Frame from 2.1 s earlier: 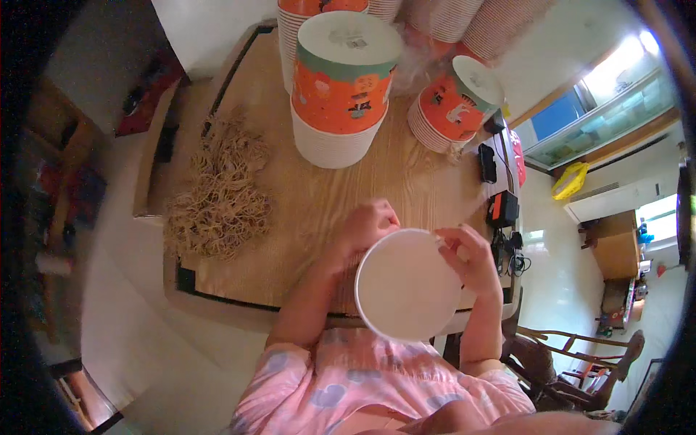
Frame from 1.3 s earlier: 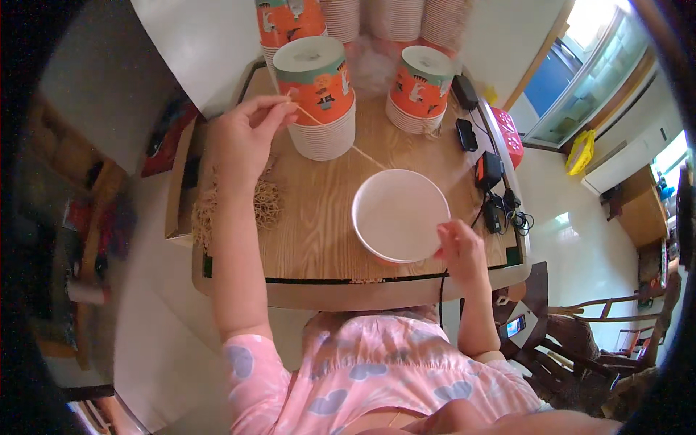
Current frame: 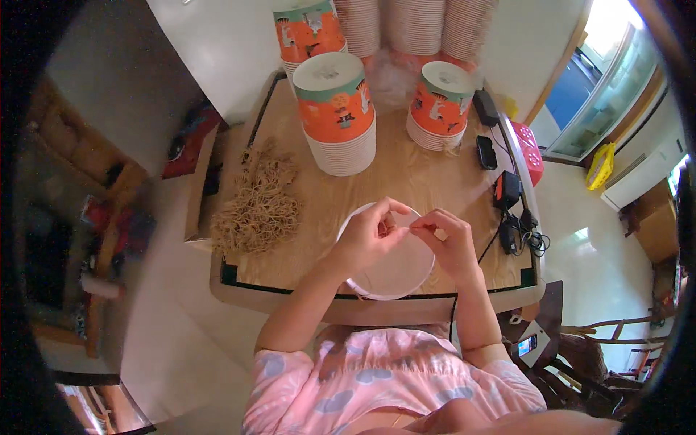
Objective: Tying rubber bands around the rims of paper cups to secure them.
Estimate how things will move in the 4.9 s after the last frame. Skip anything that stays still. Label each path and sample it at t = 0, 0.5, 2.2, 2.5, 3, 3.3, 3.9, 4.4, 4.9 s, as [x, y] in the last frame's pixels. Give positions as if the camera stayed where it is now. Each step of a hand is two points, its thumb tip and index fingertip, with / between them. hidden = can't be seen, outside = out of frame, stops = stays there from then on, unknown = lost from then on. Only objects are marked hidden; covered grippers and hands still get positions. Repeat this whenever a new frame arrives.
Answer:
thin tan string: [402, 227] [420, 220] [404, 213] [407, 214] [415, 219] [415, 215] [407, 212] [407, 210] [405, 204]
left hand: [402, 231]/[407, 215] [413, 217]/[411, 216] [399, 218]/[396, 219] [401, 220]/[399, 219] [411, 220]/[411, 219] [408, 220]/[408, 217] [398, 221]/[396, 220] [401, 219]/[398, 218] [401, 209]/[394, 202]
right hand: [416, 232]/[417, 224] [434, 214]/[433, 210] [418, 214]/[413, 213] [423, 215]/[422, 207] [424, 222]/[424, 217] [420, 217]/[422, 215] [418, 213]/[418, 212] [411, 216]/[408, 215] [413, 202]/[414, 200]

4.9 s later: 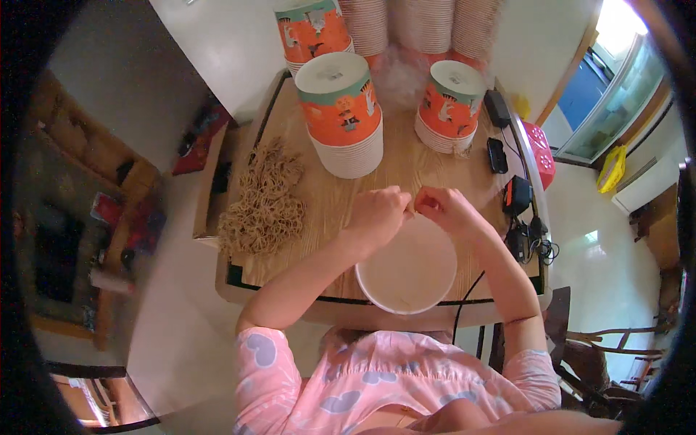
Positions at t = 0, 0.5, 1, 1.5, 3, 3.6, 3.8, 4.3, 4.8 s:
orange paper cup with white interior: [406, 264] [441, 256] [438, 253] [430, 253] stops
left hand: [408, 215]/[401, 208] [415, 216]/[415, 215] [419, 218]/[422, 218] [410, 221]/[410, 220] [411, 209]/[417, 213] [415, 218]/[406, 220] [412, 215]/[405, 215] [411, 213]/[407, 198] [411, 213]/[406, 206]

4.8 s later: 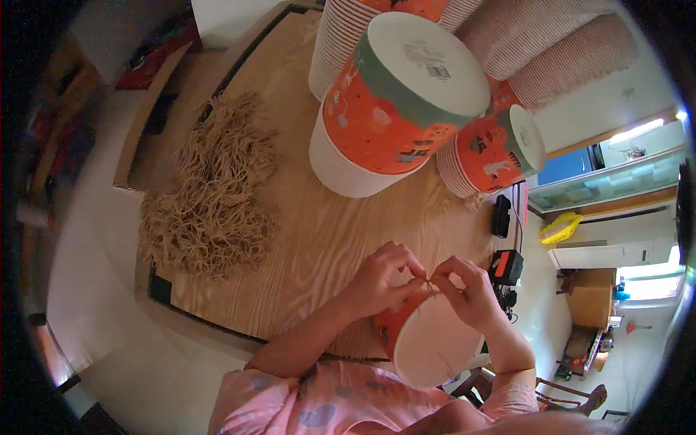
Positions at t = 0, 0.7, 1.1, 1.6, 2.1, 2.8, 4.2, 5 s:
thin tan string: [430, 289] [425, 303] [429, 299] [430, 301] stops
right hand: [437, 280]/[438, 277] [433, 290]/[438, 284] [434, 294]/[434, 282] [436, 286]/[435, 280] [435, 282]/[435, 278] [432, 280]/[431, 278] [433, 284]/[436, 278] [437, 278]/[433, 273]

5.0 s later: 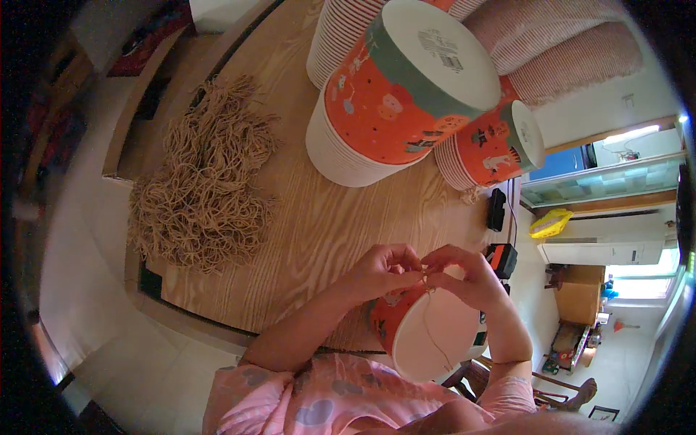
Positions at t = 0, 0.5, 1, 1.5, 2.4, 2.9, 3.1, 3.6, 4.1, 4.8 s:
orange paper cup with white interior: [426, 327] [426, 328] [427, 327] [428, 328] [431, 333] [426, 331] [426, 336] [432, 344] [428, 337] [423, 334]
thin tan string: [427, 298] [429, 296] [422, 286] [428, 271] [424, 285] [422, 273] [423, 277] [442, 287] [425, 288] [416, 296]
left hand: [420, 277]/[417, 271] [423, 278]/[418, 267] [417, 267]/[419, 258] [423, 273]/[423, 270] [425, 279]/[418, 268] [455, 333]/[451, 326] [462, 314]/[457, 310] [445, 296]/[444, 295] [427, 289]/[420, 285] [422, 289]/[415, 288]

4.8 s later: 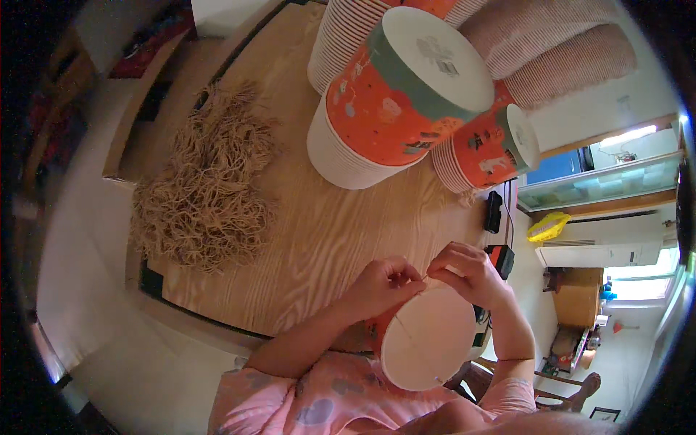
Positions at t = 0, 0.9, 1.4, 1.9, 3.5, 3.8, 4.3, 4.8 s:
thin tan string: [415, 295] [429, 286] [428, 287] [412, 313] stops
right hand: [436, 275]/[435, 270] [436, 274]/[435, 272] [436, 283]/[438, 280] [430, 293]/[438, 289] [432, 287]/[427, 283] [434, 287]/[427, 284] [428, 295]/[423, 289] [438, 298]/[440, 292]

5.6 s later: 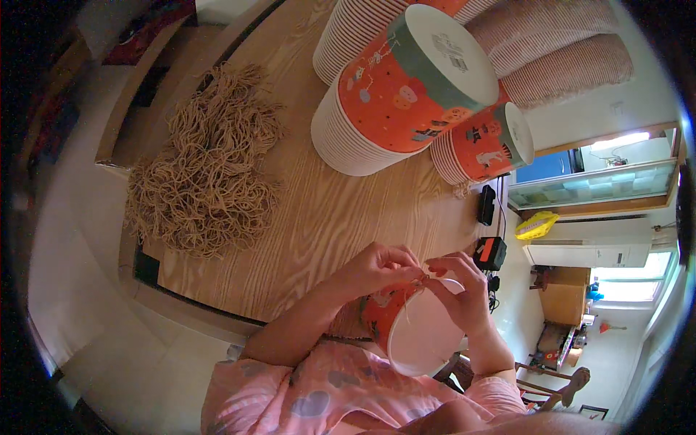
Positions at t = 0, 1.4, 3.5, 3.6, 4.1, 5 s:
left hand: [415, 272]/[418, 275] [406, 264]/[409, 261] [409, 275]/[409, 266] [409, 271]/[409, 263] [410, 282]/[411, 278] [407, 269]/[406, 270]

